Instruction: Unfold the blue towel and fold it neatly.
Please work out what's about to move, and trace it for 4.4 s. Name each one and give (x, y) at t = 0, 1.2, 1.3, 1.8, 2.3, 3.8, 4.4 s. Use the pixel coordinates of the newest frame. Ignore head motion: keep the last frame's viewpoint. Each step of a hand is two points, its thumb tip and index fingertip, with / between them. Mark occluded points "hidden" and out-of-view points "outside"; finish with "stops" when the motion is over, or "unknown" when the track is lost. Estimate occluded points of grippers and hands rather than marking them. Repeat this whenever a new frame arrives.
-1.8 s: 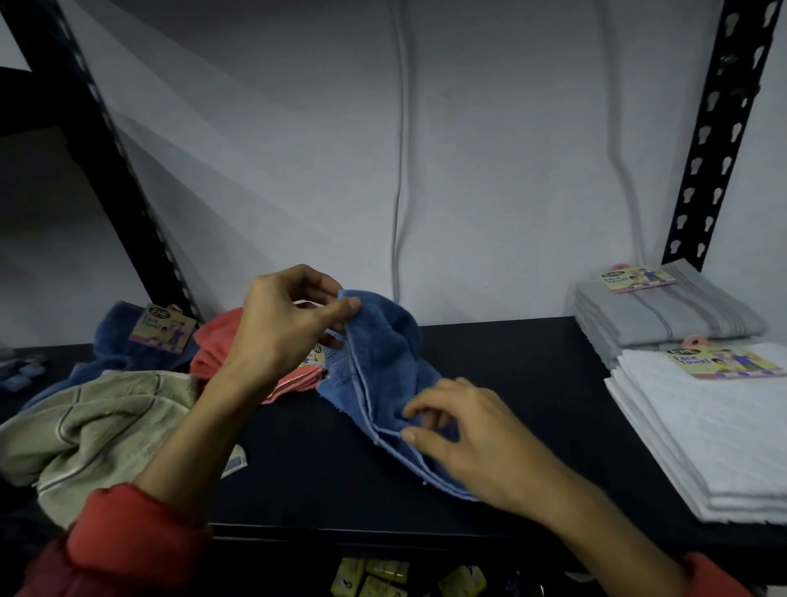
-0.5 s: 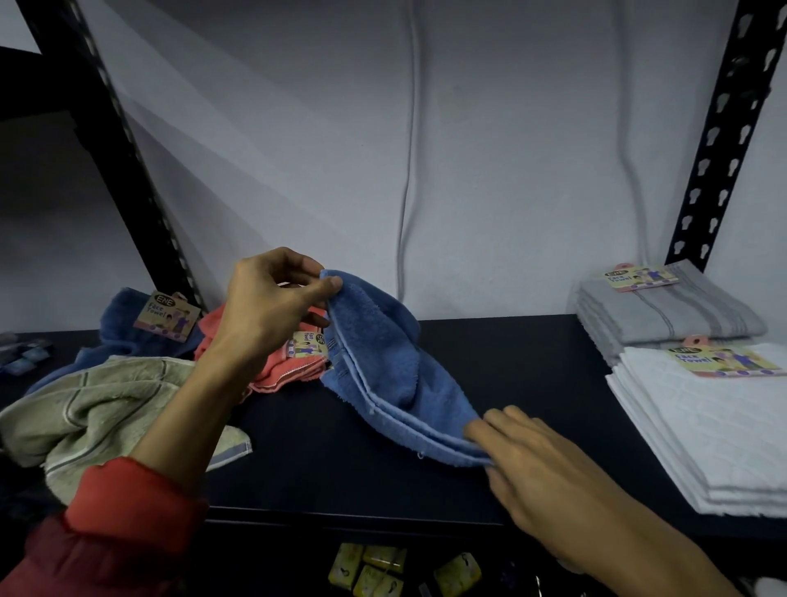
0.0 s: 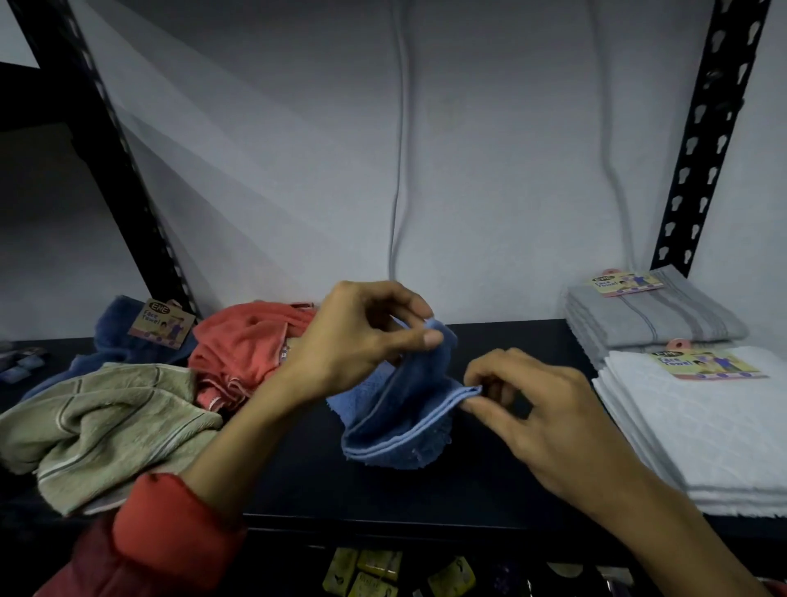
blue face towel: (400, 406) (407, 420) (405, 417) (429, 380) (421, 362) (436, 383) (413, 432)
left hand: (435, 339)/(425, 321) (436, 361)/(434, 344) (436, 355)/(430, 328) (415, 436)/(400, 398) (350, 325)/(344, 329) (337, 238)/(308, 271) (329, 363)/(323, 351)
right hand: (465, 403)/(468, 391) (439, 353)/(437, 341) (442, 351)/(430, 326) (465, 311)/(459, 301) (471, 300)/(472, 298) (495, 311)/(524, 345) (464, 424)/(474, 423)

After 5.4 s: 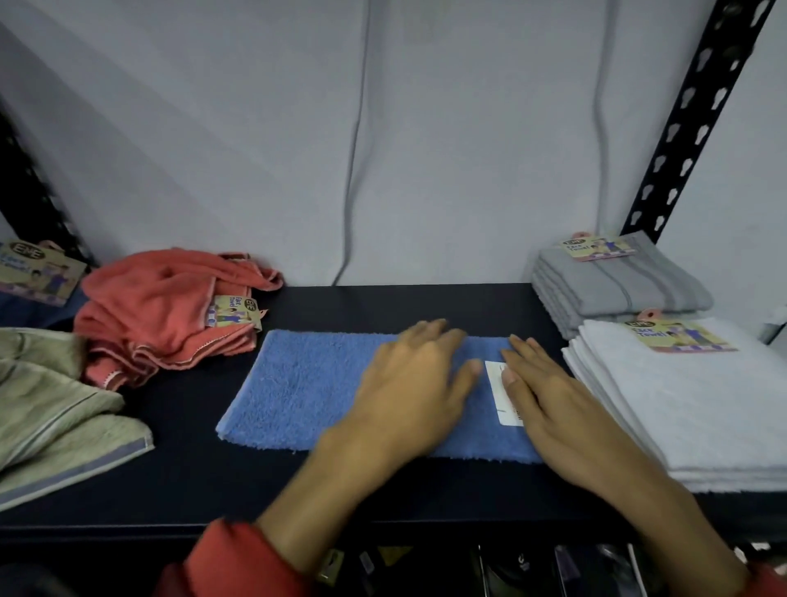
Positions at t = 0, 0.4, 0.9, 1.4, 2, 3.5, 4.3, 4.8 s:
blue face towel: (350, 388) (375, 393) (395, 394) (393, 394) (407, 396) (382, 380) (379, 388) (375, 393)
left hand: (476, 357)/(464, 323) (493, 373)/(486, 337) (363, 365)/(341, 322) (345, 346)/(316, 306) (398, 379)/(384, 330) (292, 409)/(312, 391) (321, 499)/(326, 443) (308, 437)/(308, 443)
right hand: (507, 373)/(500, 340) (509, 376)/(502, 338) (510, 380)/(507, 337) (509, 380)/(505, 336) (510, 381)/(504, 336) (368, 370)/(381, 335) (440, 480)/(436, 459) (425, 515)/(435, 467)

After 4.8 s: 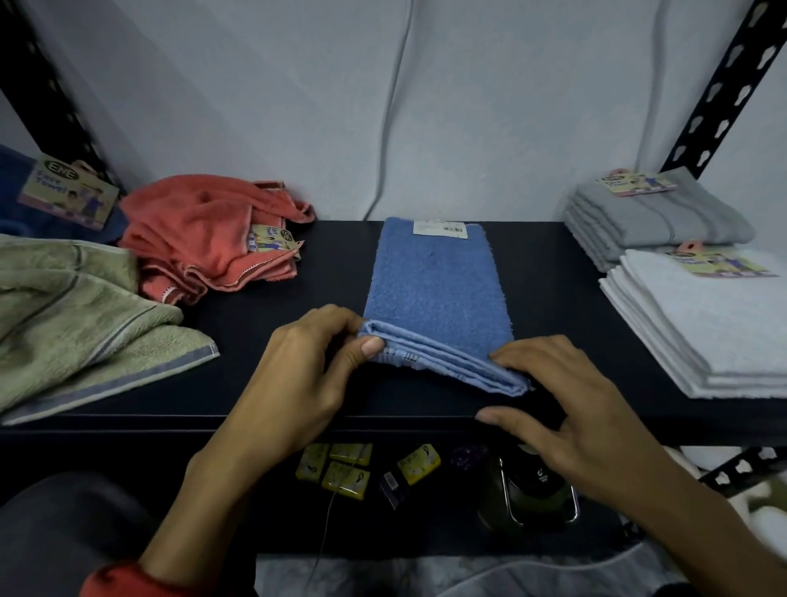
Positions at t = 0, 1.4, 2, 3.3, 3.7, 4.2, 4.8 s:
blue face towel: (437, 302) (448, 284) (445, 287) (440, 292) (434, 284) (439, 286) (448, 261)
left hand: (377, 337)/(372, 347) (427, 217)/(425, 223) (413, 224)/(400, 252) (421, 257)/(418, 228) (401, 260)/(399, 229) (401, 264)/(396, 232) (489, 310)/(491, 281)
right hand: (485, 407)/(490, 371) (493, 233)/(484, 244) (484, 239)/(476, 248) (454, 258)/(456, 231) (463, 237)/(471, 208) (486, 265)/(488, 240) (519, 285)/(505, 250)

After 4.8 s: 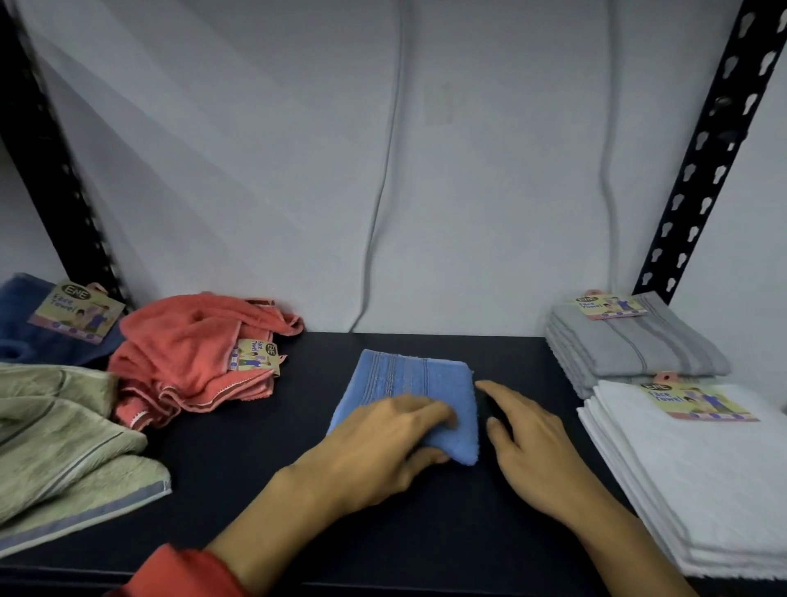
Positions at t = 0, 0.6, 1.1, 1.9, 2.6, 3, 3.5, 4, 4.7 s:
blue face towel: (412, 394) (427, 378) (430, 475) (444, 466) (445, 475) (446, 453) (457, 438) (488, 379) (499, 360)
left hand: (452, 450)/(456, 416) (377, 292)/(399, 313) (374, 458)/(393, 390) (434, 412)/(438, 404) (438, 429)/(405, 379) (374, 447)/(353, 397) stops
right hand: (490, 416)/(476, 376) (474, 424)/(454, 397) (488, 412)/(489, 370) (457, 433)/(463, 402) (481, 417)/(486, 387) (480, 416)/(488, 378) (414, 422)/(436, 379) (443, 380)/(456, 347) (457, 363)/(467, 336)

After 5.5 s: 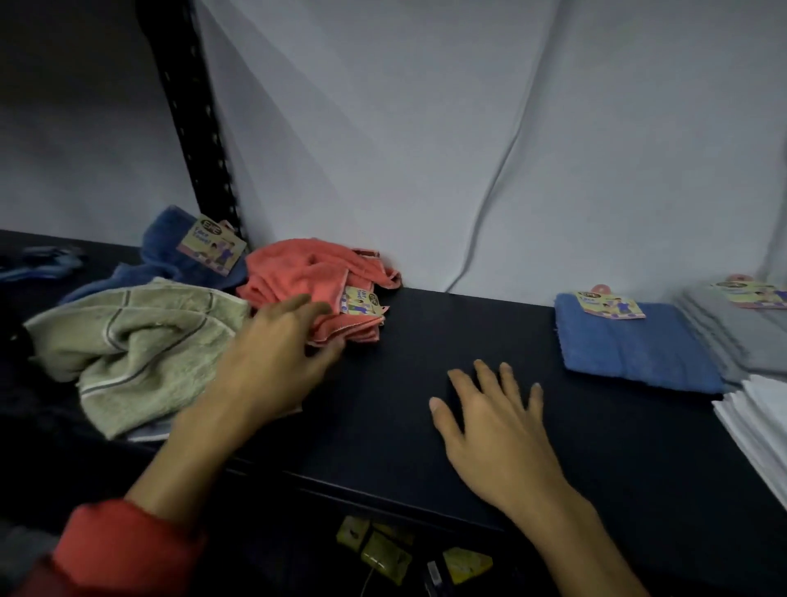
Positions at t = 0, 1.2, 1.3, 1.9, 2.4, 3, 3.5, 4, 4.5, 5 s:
blue face towel: (176, 256) (269, 145) (327, 188) (546, 411) (516, 386) (569, 386) (600, 429) (708, 476) (700, 467) (716, 470)
left hand: (345, 341)/(328, 311) (271, 51)/(257, 75) (337, 88)/(328, 115) (493, 369)/(437, 307) (399, 294)/(361, 313) (385, 288)/(379, 292) (477, 340)/(464, 339) (560, 373)/(548, 352) (570, 381)/(560, 363) (570, 364)/(565, 341)
right hand: (436, 398)/(448, 365) (439, 396)/(442, 357) (467, 390)/(468, 346) (562, 381)/(568, 340) (655, 297)/(664, 278) (627, 313)/(643, 309) (604, 424)/(578, 346) (602, 406)/(573, 351) (565, 382)/(559, 375) (562, 370)/(553, 340)

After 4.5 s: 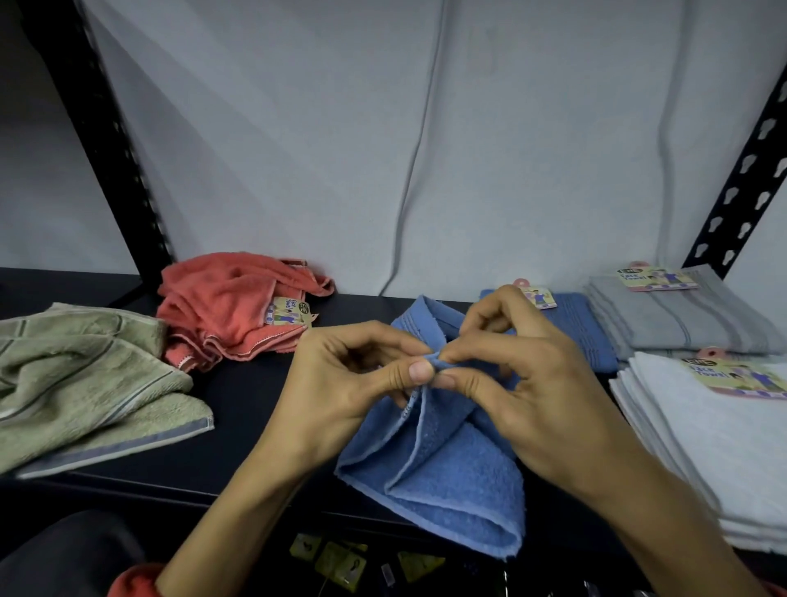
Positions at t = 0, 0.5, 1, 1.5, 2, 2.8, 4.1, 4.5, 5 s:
blue face towel: (440, 443) (442, 444) (461, 385) (445, 351) (387, 308) (452, 366) (381, 426) (381, 425) (393, 419)
left hand: (435, 373)/(429, 357) (433, 358)/(433, 336) (406, 389)/(418, 366) (350, 391)/(344, 406) (225, 213)/(211, 234) (288, 283)/(282, 296) (354, 341)/(358, 349) (334, 337)/(365, 329) (366, 316)/(375, 308)
right hand: (434, 375)/(432, 368) (429, 364)/(425, 336) (483, 249)/(488, 260) (524, 226)/(524, 241) (533, 208)/(538, 218) (579, 252)/(587, 269) (371, 359)/(376, 366) (364, 365)/(383, 368) (387, 335)/(384, 302)

